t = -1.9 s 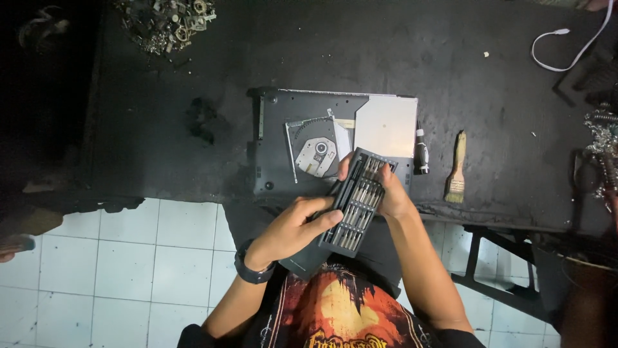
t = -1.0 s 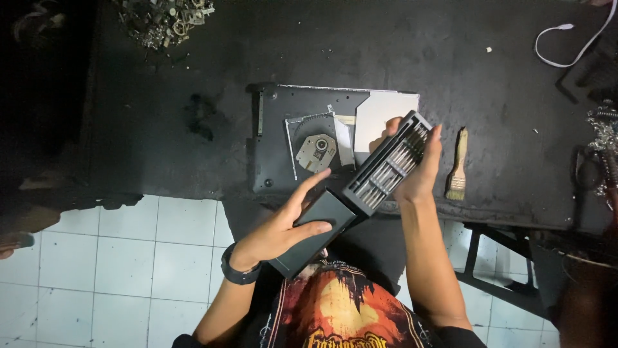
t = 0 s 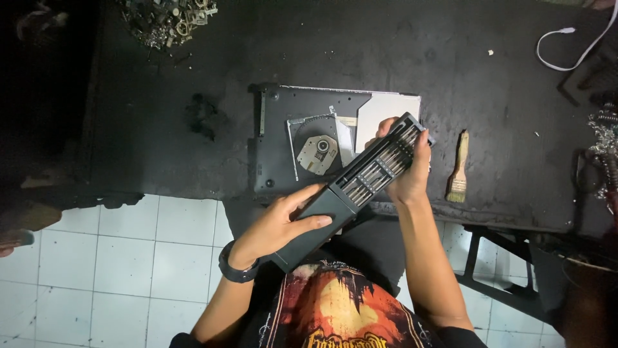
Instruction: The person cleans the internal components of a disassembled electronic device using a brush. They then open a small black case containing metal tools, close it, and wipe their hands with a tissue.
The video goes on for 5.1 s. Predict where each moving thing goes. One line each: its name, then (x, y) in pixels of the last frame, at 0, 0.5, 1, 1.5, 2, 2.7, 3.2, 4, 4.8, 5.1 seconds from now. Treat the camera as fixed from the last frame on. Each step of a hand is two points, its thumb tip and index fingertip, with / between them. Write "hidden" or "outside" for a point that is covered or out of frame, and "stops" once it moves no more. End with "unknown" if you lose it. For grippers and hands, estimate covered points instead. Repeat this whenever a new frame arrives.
black rectangular tool case sleeve: (310, 229) (317, 218) (309, 204) (248, 167) (227, 119) (231, 116) stops
screwdriver bit tray: (380, 163) (357, 164) hidden hidden hidden hidden hidden hidden hidden hidden
left hand: (323, 222)/(324, 189) (338, 212)/(333, 179) (326, 184)/(311, 155) (252, 132)/(230, 124) (232, 99)/(209, 82) (211, 123)/(274, 97) (207, 124)/(270, 98) (78, 165)/(125, 114) (89, 160)/(133, 110) (82, 162)/(122, 112)
right hand: (430, 129)/(384, 131) (366, 153)/(344, 150) (342, 167)/(332, 151) (382, 189)/(365, 185) (379, 242)/(370, 247) (390, 258)/(382, 262) (392, 256)/(383, 260) (390, 249)/(383, 254) (389, 241)/(368, 242) (347, 193)/(315, 191)

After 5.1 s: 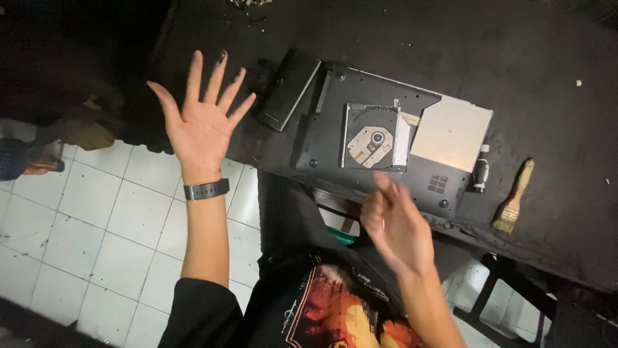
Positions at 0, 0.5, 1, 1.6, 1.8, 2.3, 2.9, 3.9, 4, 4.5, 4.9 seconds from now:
black rectangular tool case sleeve: (291, 90) (291, 90) (291, 86) (311, 114) (348, 129) (482, 121) (551, 95) hidden hidden hidden (552, 98)
left hand: (151, 92)/(198, 52) (135, 90)/(181, 54) (130, 94)/(175, 59) (129, 95)/(176, 61) (145, 89)/(193, 58) (203, 63)/(251, 38) (210, 61)/(256, 36) unknown
right hand: (405, 187)/(370, 177) (292, 116)/(263, 87) (301, 104)/(260, 96) (328, 123)/(321, 142) (354, 156)/(356, 175) (474, 145)/(477, 167) (530, 106)/(538, 95) unknown

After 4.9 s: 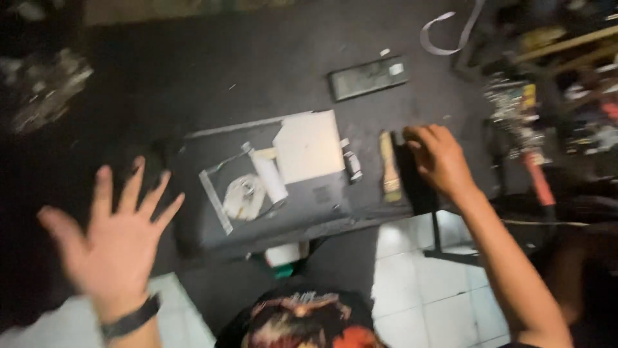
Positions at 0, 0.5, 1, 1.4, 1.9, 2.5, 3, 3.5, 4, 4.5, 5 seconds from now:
left hand: (45, 222)/(102, 173) (98, 222)/(118, 189) (106, 211)/(123, 180) (122, 210)/(127, 183) (111, 207)/(128, 173) (116, 188)/(156, 159) (123, 183)/(163, 156) (143, 177)/(187, 148) (183, 137)/(237, 98) (216, 115)/(269, 93) (221, 121)/(274, 97)
right hand: (422, 162)/(413, 131) outside (454, 194)/(442, 196) (370, 239)/(354, 258) (365, 236)/(349, 257) (362, 237)/(346, 257) stops

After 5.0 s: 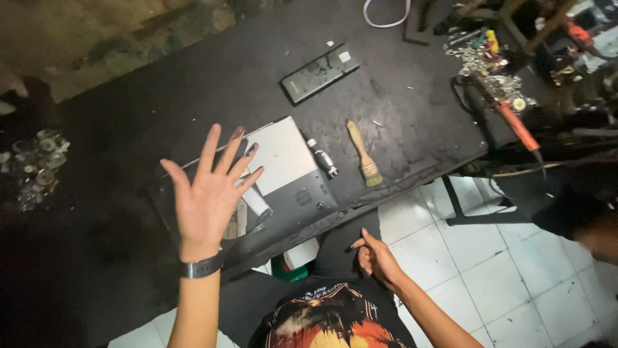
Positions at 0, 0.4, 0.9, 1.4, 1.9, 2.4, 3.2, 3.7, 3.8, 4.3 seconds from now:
left hand: (163, 162)/(217, 123) (154, 176)/(208, 132) (155, 173)/(209, 132) (156, 171)/(210, 129) (157, 172)/(209, 133) (152, 175)/(205, 136) (160, 222)/(157, 194) (155, 189)/(195, 156) (156, 191)/(193, 158) (157, 178)/(192, 147)

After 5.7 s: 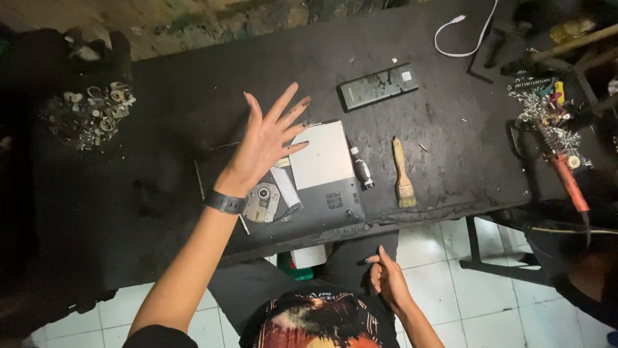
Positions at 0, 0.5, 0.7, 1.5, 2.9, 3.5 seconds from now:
left hand: (246, 99)/(295, 84) (251, 95)/(300, 80) (252, 90)/(302, 78) (247, 96)/(296, 84) (198, 173)/(227, 152) (215, 165)/(255, 144)
right hand: (381, 248)/(366, 263) (380, 248)/(366, 263) (380, 247)/(366, 262) (379, 247)/(365, 262) (413, 270)/(403, 272) (406, 267)/(397, 270)

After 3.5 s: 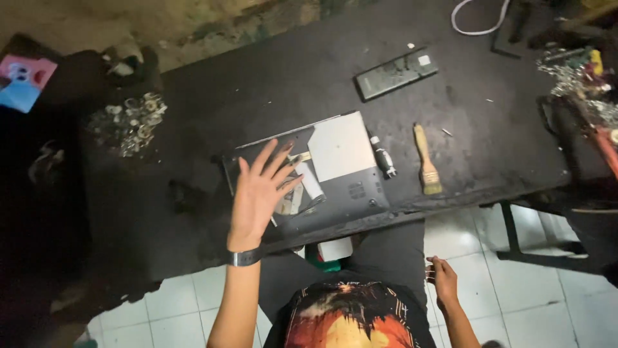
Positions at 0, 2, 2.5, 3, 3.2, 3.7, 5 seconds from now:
left hand: (241, 159)/(277, 138) (193, 188)/(235, 153) (207, 180)/(237, 148) (215, 176)/(239, 146) (218, 176)/(242, 144) (218, 177)/(241, 145) (217, 180)/(239, 149)

